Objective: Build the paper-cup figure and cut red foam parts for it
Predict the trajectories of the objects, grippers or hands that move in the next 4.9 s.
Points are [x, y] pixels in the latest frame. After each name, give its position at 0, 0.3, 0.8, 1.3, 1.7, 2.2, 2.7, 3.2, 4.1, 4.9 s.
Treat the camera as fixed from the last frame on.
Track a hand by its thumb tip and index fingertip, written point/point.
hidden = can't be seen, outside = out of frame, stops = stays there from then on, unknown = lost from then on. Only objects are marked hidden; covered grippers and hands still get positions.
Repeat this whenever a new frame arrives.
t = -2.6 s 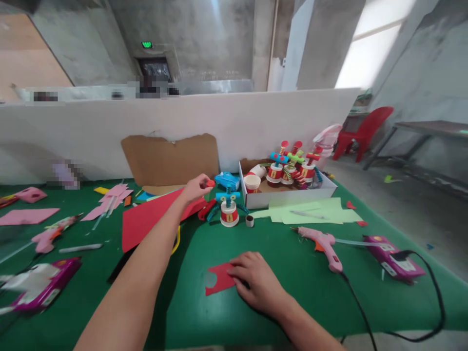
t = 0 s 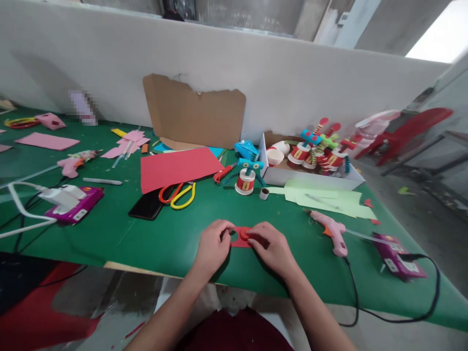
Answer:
white pen: [322, 203] [322, 203] [322, 203] [322, 203] [322, 203] [322, 203] [322, 203] [322, 203] [261, 180] [231, 208]
left hand: [226, 230]/[236, 231] [226, 232]/[238, 234] [236, 243]/[246, 239] [237, 241]/[246, 237] [236, 240]/[245, 239] [234, 240]/[243, 242] [200, 195]/[206, 194] [294, 203]/[295, 207] [267, 193]/[268, 190] [239, 216]/[238, 215]
right hand: [250, 238]/[244, 235] [249, 236]/[244, 236] [250, 235]/[244, 236] [252, 235]/[243, 236] [257, 230]/[250, 226] [251, 238]/[242, 238] [252, 238]/[243, 242] [249, 241]/[241, 241] [249, 240]/[242, 239] [249, 237]/[241, 237]

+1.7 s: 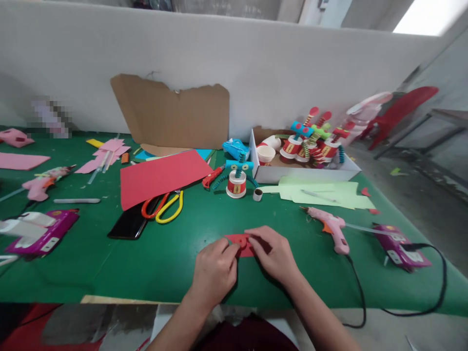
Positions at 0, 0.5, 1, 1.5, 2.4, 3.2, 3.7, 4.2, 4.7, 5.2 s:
small notched red foam strip: [242, 245] [241, 246] [241, 250] [239, 250] [239, 249] [234, 251] [233, 251] [234, 251] [234, 249] [239, 251]
white pen: [318, 196] [318, 196] [318, 196] [318, 196] [251, 183] [221, 216] [221, 218] [217, 229] [218, 216] [233, 241]
left hand: [230, 251]/[240, 248] [229, 251]/[239, 250] [186, 205]/[193, 203] [290, 202]/[292, 205] [259, 197]/[259, 193] [232, 223]/[231, 222] [231, 225]/[231, 225] [228, 237]/[230, 240] [231, 220]/[230, 220] [234, 240]/[240, 238]
right hand: [251, 237]/[244, 234] [247, 246]/[237, 247] [247, 247]/[238, 252] [245, 249]/[236, 250] [244, 249]/[236, 249] [243, 246]/[235, 246] [243, 246]/[236, 248] [244, 247]/[236, 248] [244, 246]/[237, 247] [246, 247]/[240, 248]

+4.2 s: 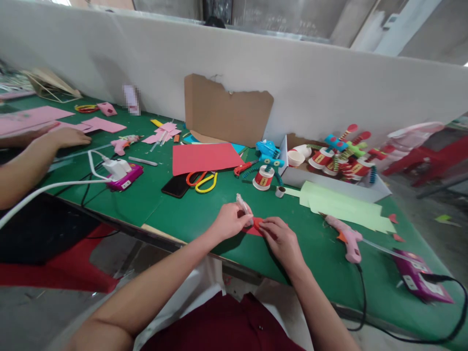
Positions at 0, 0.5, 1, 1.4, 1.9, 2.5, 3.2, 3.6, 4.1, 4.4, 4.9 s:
small notched red foam strip: [254, 229] [254, 228] [258, 230] [269, 232] [271, 231] [271, 231] [271, 230] [271, 230] [271, 231] [271, 232] [266, 232]
white pen: [244, 207] [250, 194] [255, 220] [259, 229] [297, 201] [264, 199] [259, 197] [259, 197] [268, 199] [275, 204] [280, 210]
left hand: [251, 216]/[252, 219] [259, 200]/[258, 201] [257, 219]/[261, 220] [254, 224]/[260, 225] [249, 233]/[262, 227] [253, 240]/[260, 237] stops
right hand: [263, 227]/[256, 228] [263, 227]/[256, 227] [264, 228]/[259, 229] [262, 217]/[254, 214] [282, 208]/[283, 206] [254, 195]/[262, 206] [250, 201]/[257, 211] [251, 202]/[257, 211] [259, 203]/[263, 213] [265, 205]/[266, 214] [269, 211]/[268, 220]

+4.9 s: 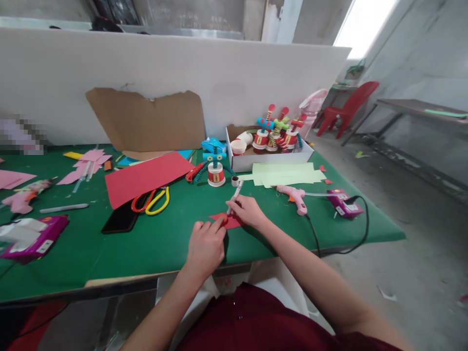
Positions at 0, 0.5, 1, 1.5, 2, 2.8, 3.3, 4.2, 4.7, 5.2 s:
white pen: [235, 197] [240, 200] [241, 203] [242, 206] [254, 206] [235, 240] [234, 242] [240, 239] [241, 236] [249, 233]
left hand: [218, 235]/[226, 230] [217, 236]/[225, 231] [212, 235]/[223, 232] [209, 231]/[223, 232] [209, 231]/[223, 231] [206, 234]/[223, 230] [206, 235]/[223, 230] [206, 236]/[220, 234] stops
right hand: [227, 202]/[229, 210] [230, 204]/[232, 213] [230, 207]/[232, 215] [231, 211]/[231, 218] [241, 206]/[241, 210] [229, 238]/[225, 238] [227, 237]/[226, 240] [234, 235]/[234, 241] [236, 233]/[234, 238] [241, 228]/[239, 230]

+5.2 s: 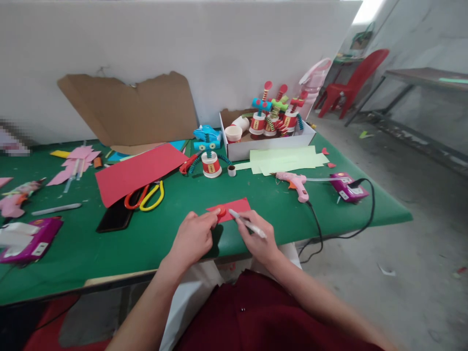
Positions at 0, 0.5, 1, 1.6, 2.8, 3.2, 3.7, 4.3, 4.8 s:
small notched red foam strip: [232, 210] [223, 213] [224, 208] [219, 214] stops
white pen: [248, 224] [232, 203] [233, 196] [180, 202] [201, 230] [201, 231] [200, 230] stops
left hand: [204, 228]/[217, 229] [206, 227]/[218, 228] [217, 218]/[235, 210] [177, 204]/[181, 199] [204, 233]/[207, 230] [203, 234]/[207, 231] [202, 233]/[206, 231] [200, 232]/[204, 230] [200, 230]/[203, 226]
right hand: [239, 220]/[237, 221] [231, 204]/[221, 200] [227, 209]/[218, 203] [226, 210]/[214, 199] [229, 215]/[218, 215] stops

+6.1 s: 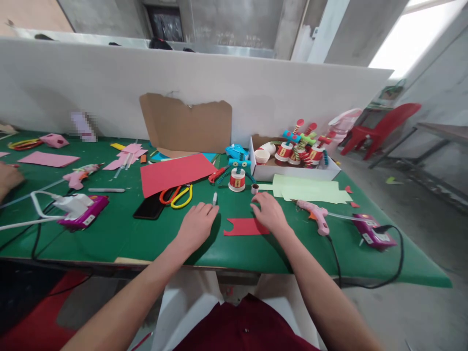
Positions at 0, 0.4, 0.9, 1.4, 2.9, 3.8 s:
small notched red foam strip: [246, 227] [243, 226] [248, 224] [258, 176] [296, 166] [229, 204]
scissors with red and yellow handles: [178, 196] [178, 196] [184, 195] [175, 199] [240, 194] [203, 182]
left hand: [208, 216]/[218, 209] [199, 205]/[212, 192] [177, 195]/[178, 194] [158, 207]/[167, 200] [238, 194]/[247, 184] [221, 186]/[221, 175]
right hand: [252, 205]/[251, 203] [248, 221]/[247, 220] [250, 218]/[250, 222] [258, 173]/[257, 170] [292, 165]/[294, 168] [228, 205]/[231, 198]

